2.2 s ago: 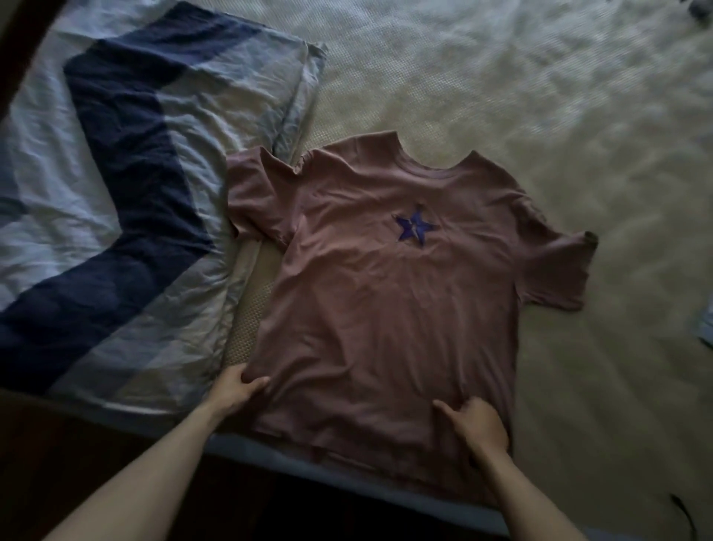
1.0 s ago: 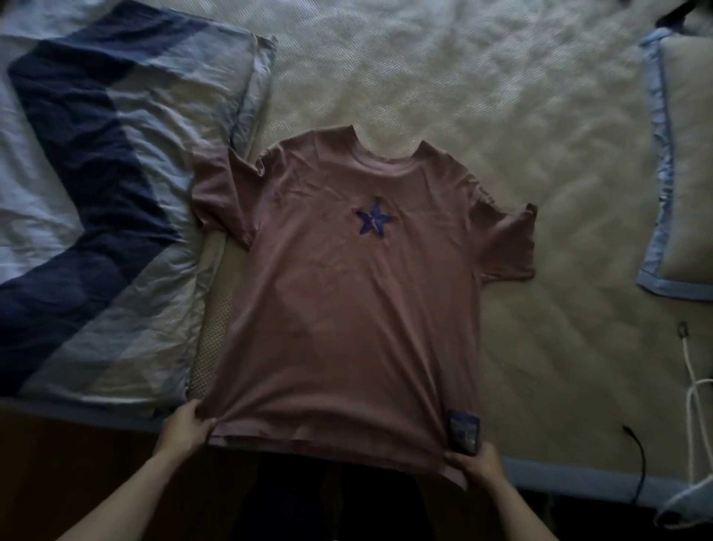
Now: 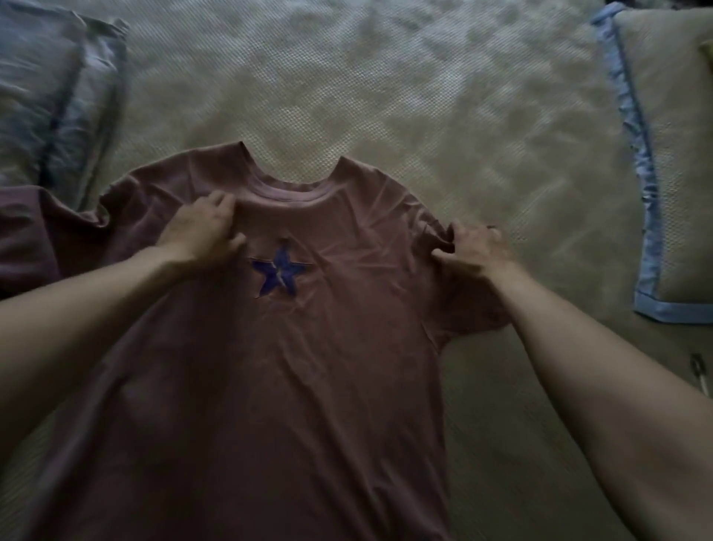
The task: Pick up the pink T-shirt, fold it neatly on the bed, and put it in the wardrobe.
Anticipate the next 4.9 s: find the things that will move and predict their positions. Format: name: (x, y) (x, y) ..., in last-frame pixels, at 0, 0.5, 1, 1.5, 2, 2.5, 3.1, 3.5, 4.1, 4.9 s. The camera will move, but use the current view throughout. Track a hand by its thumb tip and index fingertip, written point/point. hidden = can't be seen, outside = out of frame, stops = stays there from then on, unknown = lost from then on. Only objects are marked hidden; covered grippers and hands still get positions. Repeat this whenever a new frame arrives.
pink T-shirt with purple star: (273, 363) (280, 342) (284, 336) (286, 345) (273, 356) (276, 366) (222, 390) (267, 382) (343, 349) (363, 335)
left hand: (243, 236)/(234, 210) (354, 170)/(347, 163) (359, 165)/(350, 155) (349, 174)/(343, 152) (219, 174)/(212, 152) (25, 233)/outside (97, 227)/(136, 192) (231, 275)/(263, 224) (309, 220)/(306, 206) (355, 178)/(352, 169)
right hand: (432, 249)/(456, 240) (490, 286)/(493, 290) (505, 289)/(505, 290) (513, 316)/(509, 310) (498, 348)/(505, 349) (301, 287)/(314, 277) (134, 282)/(152, 252) (262, 284)/(225, 262) (458, 297)/(450, 297) (488, 293)/(501, 301)

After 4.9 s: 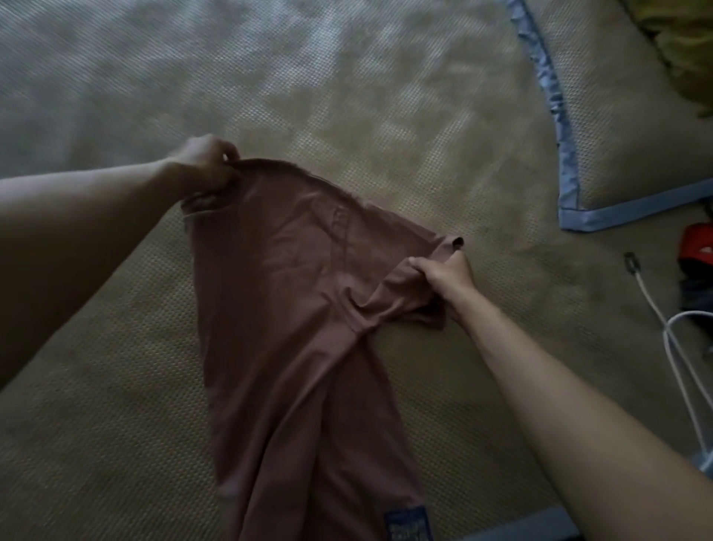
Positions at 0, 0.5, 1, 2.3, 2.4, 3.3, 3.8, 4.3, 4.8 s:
pink T-shirt with purple star: (301, 329) (301, 326) (298, 347) (302, 355) (301, 365) (295, 385) (292, 388) (282, 410) (289, 419)
left hand: (240, 174)/(235, 165) (235, 158)/(222, 141) (420, 305)/(408, 265) (337, 369)/(335, 327) (320, 423)/(315, 388) outside/(250, 521) outside outside outside
right hand: (405, 254)/(427, 256) (425, 289)/(424, 282) (433, 289)/(416, 270) (412, 378)/(419, 391) (378, 417)/(382, 435) (299, 504)/(310, 512) (284, 521)/(314, 514) outside outside

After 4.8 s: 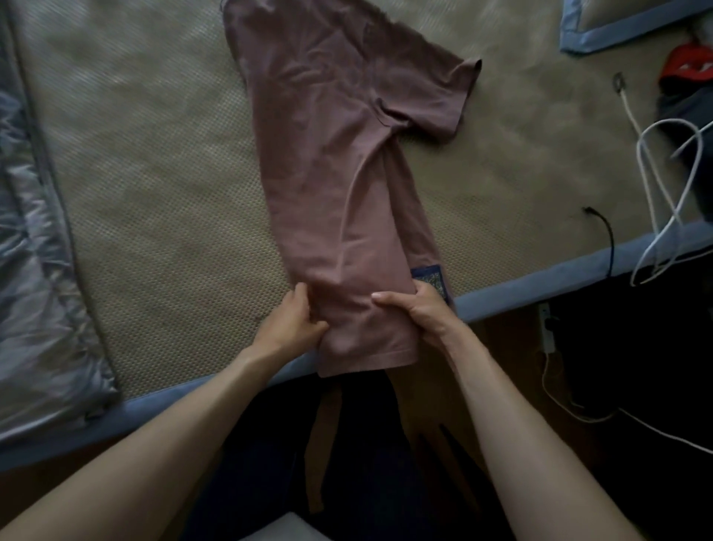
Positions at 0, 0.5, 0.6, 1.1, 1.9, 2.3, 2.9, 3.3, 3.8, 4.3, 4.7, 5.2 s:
pink T-shirt with purple star: (340, 178) (346, 176) (346, 179) (343, 181) (347, 182) (350, 174) (352, 175) (353, 177) (347, 171) (342, 164) (335, 152) (332, 146)
left hand: (329, 326)/(312, 308) (336, 317)/(304, 301) (332, 315)/(303, 298) (316, 318)/(300, 297) (321, 317)/(303, 296) (314, 317)/(303, 293) (314, 319)/(303, 296) (341, 217)/(328, 176) (329, 209)/(323, 171) (243, 33)/(234, 25) (256, 14)/outside (242, 7)/outside
right hand: (376, 299)/(380, 290) (424, 310)/(419, 293) (428, 326)/(428, 302) (448, 302)/(466, 310) (380, 166)/(386, 162) (399, 158)/(409, 163) (408, 194)/(417, 197) (372, 177)/(380, 149) (372, 156)/(385, 135) (434, 84)/(458, 72) (409, 84)/(455, 53) (445, 70)/(458, 55)

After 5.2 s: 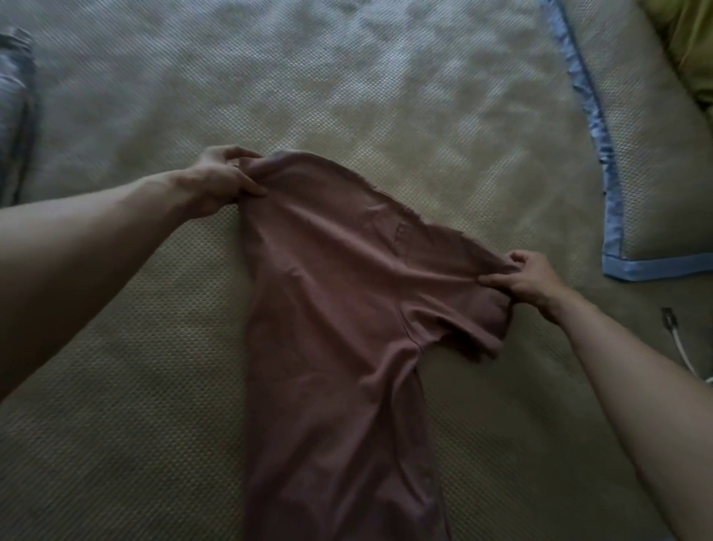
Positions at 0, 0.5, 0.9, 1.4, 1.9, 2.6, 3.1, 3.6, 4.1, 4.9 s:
pink T-shirt with purple star: (334, 346) (338, 355) (335, 373) (329, 362) (312, 276) (328, 392) (334, 346) (339, 399) (343, 391) (344, 387)
left hand: (266, 195)/(265, 161) (371, 316)/(373, 278) (296, 273)/(289, 237) (291, 218)/(283, 213) (249, 189)/(248, 119) (292, 331)/(274, 257) (291, 240)/(297, 228) (250, 477)/(268, 466) (333, 359)/(325, 318) (324, 370)/(304, 323)
right hand: (477, 284)/(492, 273) (467, 309)/(471, 304) (326, 306)/(341, 290) (360, 254)/(370, 240) (401, 188)/(404, 172) (352, 322)/(380, 248) (371, 270)/(372, 246) (423, 456)/(402, 410) (358, 344)/(379, 331) (360, 360)/(381, 323)

